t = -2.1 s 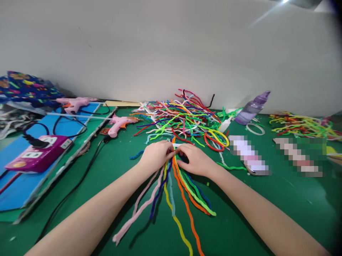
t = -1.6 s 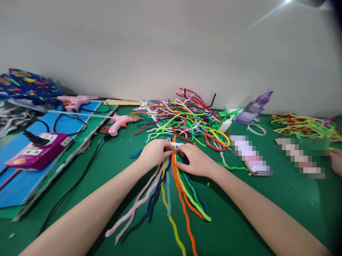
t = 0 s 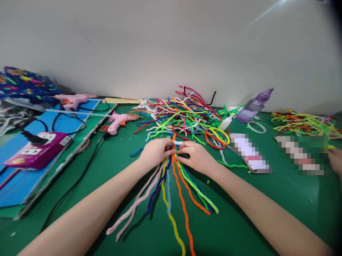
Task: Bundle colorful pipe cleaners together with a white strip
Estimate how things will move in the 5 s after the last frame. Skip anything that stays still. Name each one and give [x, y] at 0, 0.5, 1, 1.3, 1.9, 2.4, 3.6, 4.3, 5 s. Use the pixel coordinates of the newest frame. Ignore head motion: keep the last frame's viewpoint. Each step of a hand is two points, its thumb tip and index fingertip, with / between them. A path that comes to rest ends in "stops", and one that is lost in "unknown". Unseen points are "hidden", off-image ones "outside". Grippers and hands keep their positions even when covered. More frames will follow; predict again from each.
left hand: [176, 151]/[173, 149] [171, 150]/[171, 149] [162, 147]/[162, 147] [165, 148]/[163, 148] [165, 149]/[163, 149] [166, 150]/[163, 149] [169, 146]/[163, 148] [168, 146]/[164, 146] [168, 141]/[164, 142]
right hand: [177, 158]/[177, 155] [177, 157]/[175, 157] [175, 158]/[166, 154] [178, 152]/[171, 149] [175, 157]/[166, 153] [173, 158]/[165, 155] [171, 165]/[163, 164] [175, 163]/[165, 166] [174, 157]/[167, 154]

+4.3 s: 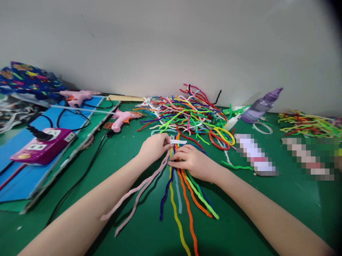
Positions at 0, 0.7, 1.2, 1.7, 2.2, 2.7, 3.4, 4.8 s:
left hand: [172, 145]/[168, 145] [172, 140]/[168, 141] [192, 161]/[188, 145] [190, 161]/[185, 145] [190, 159]/[185, 145] stops
right hand: [179, 163]/[169, 165] [179, 157]/[171, 153] [188, 141]/[181, 144] [177, 132]/[178, 137] [179, 134]/[179, 138] [178, 136]/[179, 139] [179, 133]/[179, 136] [175, 135]/[172, 138]

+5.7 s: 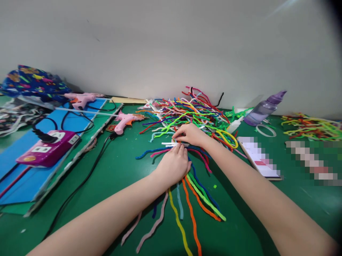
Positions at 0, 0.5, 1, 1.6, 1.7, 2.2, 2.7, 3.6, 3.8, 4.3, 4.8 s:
right hand: [177, 139]/[173, 139] [177, 140]/[175, 140] [178, 139]/[177, 140] [175, 140]/[174, 140] [176, 140]/[175, 140] [175, 139]/[175, 140] [185, 141]/[184, 142] [185, 140]/[185, 143] [185, 140]/[185, 142] [185, 138]/[184, 139] [183, 141]/[181, 141]

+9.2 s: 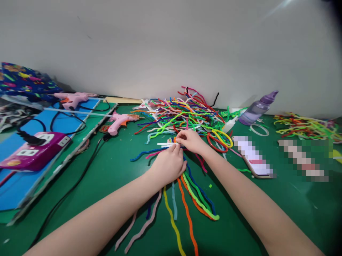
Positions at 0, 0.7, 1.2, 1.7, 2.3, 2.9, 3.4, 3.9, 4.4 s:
left hand: [187, 160]/[182, 148] [186, 159]/[183, 149] [183, 154]/[179, 148] stops

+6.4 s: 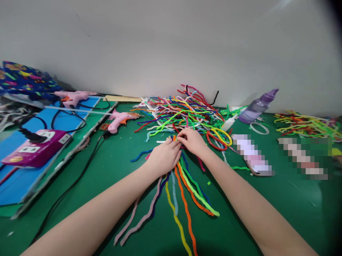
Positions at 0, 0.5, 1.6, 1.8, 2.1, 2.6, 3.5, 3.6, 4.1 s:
left hand: [182, 151]/[183, 145] [181, 151]/[182, 145] [181, 150]/[182, 146] [181, 149]/[180, 148] [181, 150]/[180, 148] [181, 150]/[180, 145] [177, 151]/[177, 149] stops
right hand: [178, 138]/[178, 139] [179, 137]/[179, 138] [177, 137]/[176, 138] [177, 136]/[177, 138] [177, 136]/[177, 137] [178, 133]/[176, 133] [174, 135]/[170, 134] [172, 135]/[167, 133] [173, 136]/[168, 137]

